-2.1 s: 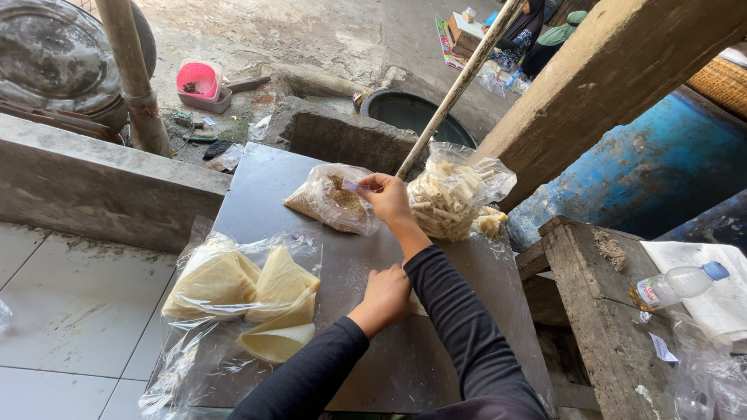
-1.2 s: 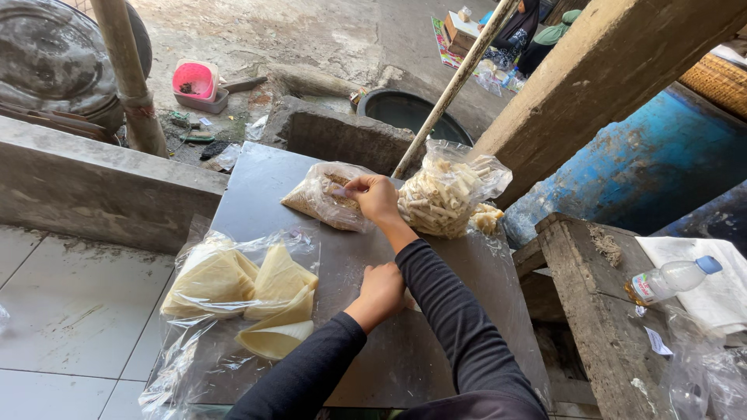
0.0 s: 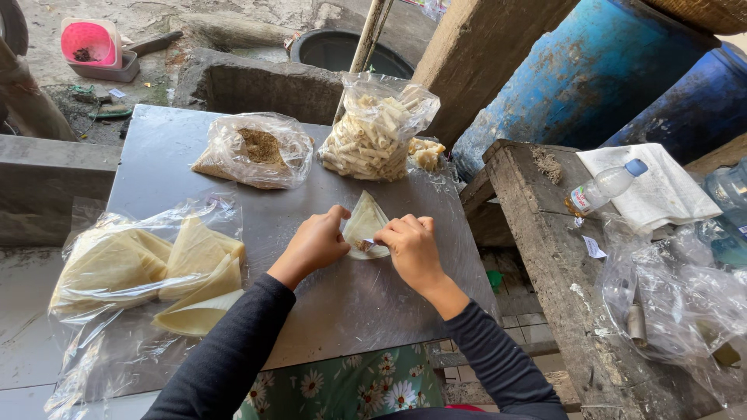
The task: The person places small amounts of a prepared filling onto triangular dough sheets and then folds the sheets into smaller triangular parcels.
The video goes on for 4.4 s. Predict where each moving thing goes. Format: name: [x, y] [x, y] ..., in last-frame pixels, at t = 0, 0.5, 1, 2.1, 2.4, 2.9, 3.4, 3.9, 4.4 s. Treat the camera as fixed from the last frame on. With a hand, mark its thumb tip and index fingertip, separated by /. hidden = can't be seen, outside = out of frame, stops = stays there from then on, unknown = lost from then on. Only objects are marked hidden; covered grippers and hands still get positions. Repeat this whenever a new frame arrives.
small pale purple scoop: [372, 243] [376, 207] [252, 149] stops
left hand: [343, 242]/[345, 214] [350, 237]/[348, 214] [350, 238]/[349, 214] [358, 243]/[364, 214] [359, 245]/[364, 212] [362, 245]/[364, 211] [355, 260]/[371, 224] [354, 261]/[371, 232] [357, 244]/[371, 223]
right hand: [384, 238]/[377, 240] [392, 205]/[387, 200] [279, 138]/[277, 132] [380, 247]/[389, 244] [373, 242]/[381, 236] [371, 249]/[369, 239] [372, 248]/[367, 241] [372, 257]/[367, 245] [365, 257]/[365, 242]

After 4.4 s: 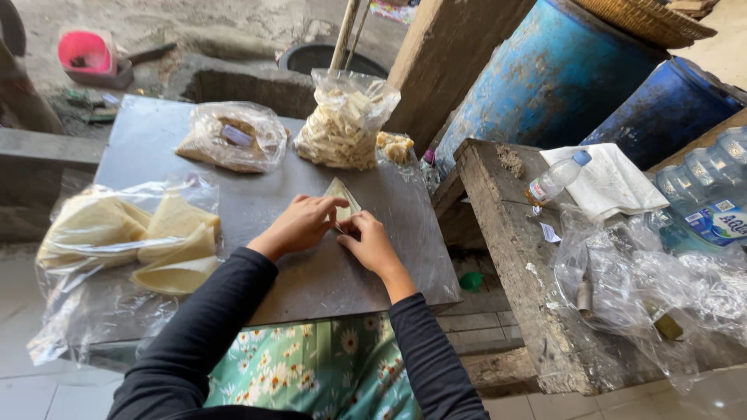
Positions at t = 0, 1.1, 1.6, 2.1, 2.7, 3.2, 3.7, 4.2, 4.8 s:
triangular dough sheet: [341, 208] [336, 208] [336, 209] [336, 206] [337, 202] [338, 199] [333, 189] [334, 189] [365, 127]
triangular dough sheet: hidden hidden hidden hidden hidden [338, 215] [338, 215] [338, 215] [346, 138]
left hand: [331, 224]/[346, 205] [334, 233]/[336, 214] [329, 218]/[324, 198] [328, 214]/[321, 203] [330, 199]/[312, 175] [330, 224]/[309, 181] [331, 226]/[308, 183] [331, 227]/[308, 184] [325, 231]/[315, 195]
right hand: [339, 238]/[341, 225] [343, 237]/[346, 227] [340, 227]/[345, 224] [338, 220]/[345, 218] [340, 205]/[351, 199] [355, 209]/[342, 203] [357, 204]/[341, 188] [354, 193]/[341, 182] [379, 137]/[378, 134]

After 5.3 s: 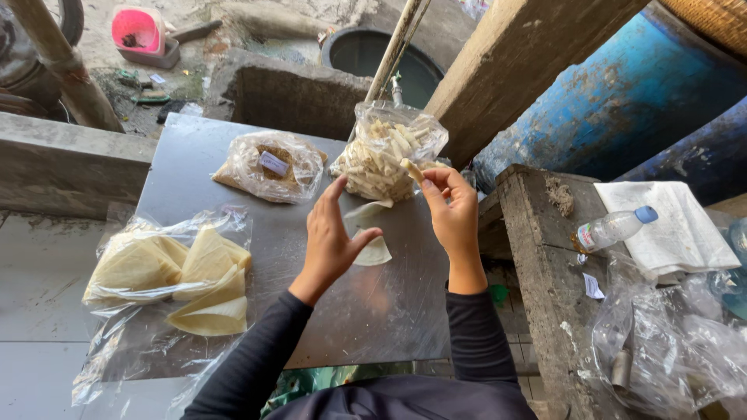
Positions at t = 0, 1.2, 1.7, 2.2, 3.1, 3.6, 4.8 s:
small pale purple scoop: [273, 163] [273, 163] [273, 163] [268, 163] [272, 166] [303, 177] [313, 219]
triangular dough sheet: [372, 251] [310, 268] stops
left hand: [375, 231]/[340, 181] [297, 283]/[291, 254] [298, 287]/[285, 262] [293, 287]/[283, 261] [294, 287]/[282, 260] [293, 286]/[277, 259] [295, 287]/[277, 255]
right hand: [427, 178]/[424, 175] [350, 245]/[341, 232] [325, 225]/[323, 220] [276, 168]/[277, 160] [280, 162]/[277, 162] [306, 176]/[311, 171] [329, 219]/[330, 216]

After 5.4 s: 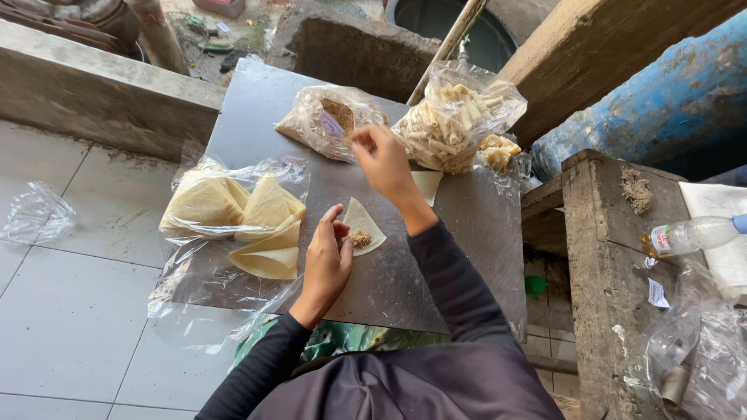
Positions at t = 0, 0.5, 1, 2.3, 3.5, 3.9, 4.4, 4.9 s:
triangular dough sheet: [361, 230] [360, 224] [355, 219] [354, 213] [355, 214] [354, 213] [350, 198] [353, 193]
left hand: [348, 241]/[337, 208] [351, 236]/[339, 201] [354, 239]/[341, 201] [350, 223]/[344, 201] [350, 229]/[350, 214] [348, 216]/[349, 205] [342, 190]/[331, 164] [336, 171]/[334, 143]
right hand: [355, 148]/[356, 139] [379, 241]/[384, 236] [367, 239]/[362, 232] [359, 224]/[362, 215] [362, 231]/[363, 225] [356, 218]/[359, 213] [350, 189]/[361, 182] [348, 201]/[351, 192]

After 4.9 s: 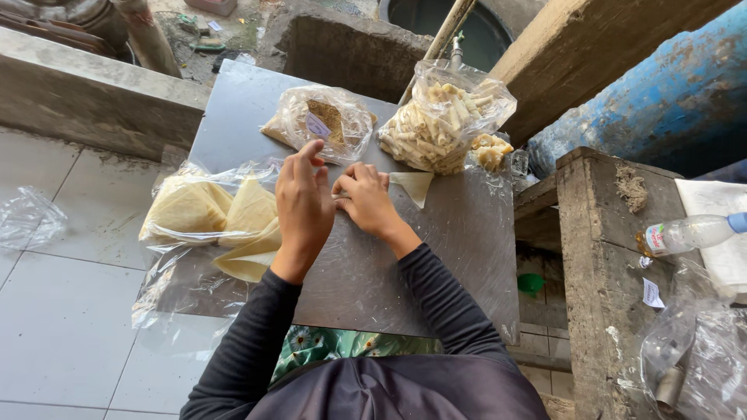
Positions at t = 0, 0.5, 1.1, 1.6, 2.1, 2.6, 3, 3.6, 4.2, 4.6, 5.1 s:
small pale purple scoop: [317, 126] [317, 126] [317, 126] [317, 126] [317, 126] [314, 131] [321, 132] [333, 125] [329, 130] [332, 122] [361, 175]
triangular dough sheet: [414, 186] [409, 186] [430, 193] [384, 237] [364, 249] stops
triangular dough sheet: [340, 196] [480, 81] hidden hidden hidden hidden hidden hidden hidden hidden hidden
left hand: [320, 175]/[316, 147] [388, 184]/[393, 156] [410, 188]/[426, 172] [369, 227]/[366, 197] [349, 240]/[356, 198] [343, 270]/[334, 236] [342, 274]/[338, 246] [341, 275]/[338, 250] [341, 275]/[338, 249] [341, 275]/[338, 250] [344, 270]/[333, 245]
right hand: [335, 205]/[338, 195] [499, 67]/[500, 68] [444, 202]/[447, 182] [401, 227]/[403, 220] [362, 171]/[367, 166] [317, 132]/[316, 116] [334, 143]/[329, 127] [343, 123]/[335, 125] [338, 126]/[331, 126] [337, 123]/[337, 120] [374, 181]/[372, 178]

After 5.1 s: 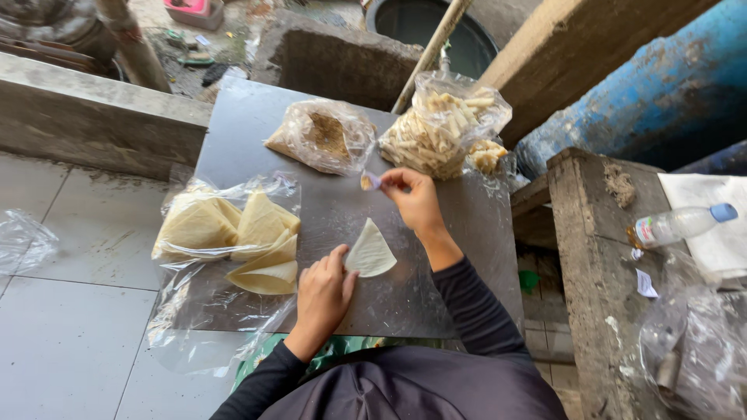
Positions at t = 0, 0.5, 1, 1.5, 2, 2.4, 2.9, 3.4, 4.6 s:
small pale purple scoop: [370, 181] [373, 257] [390, 214] [339, 134] stops
triangular dough sheet: [370, 253] [372, 250] [374, 251] [379, 252] [377, 250] [375, 243] [374, 244] [372, 240] [374, 238]
left hand: [356, 273]/[345, 248] [357, 268]/[350, 247] [362, 267]/[355, 245] [367, 262]/[362, 239] [371, 261]/[368, 238] [369, 260]/[368, 239] [366, 278]/[375, 257] [370, 267]/[372, 244] [366, 251]/[367, 236]
right hand: [382, 186]/[380, 183] [388, 252]/[379, 251] [406, 212]/[401, 208] [354, 168]/[354, 146] [393, 266]/[399, 261] [381, 265]/[382, 260] [378, 274]/[377, 261] [378, 258]/[378, 255] [378, 255]/[381, 249]

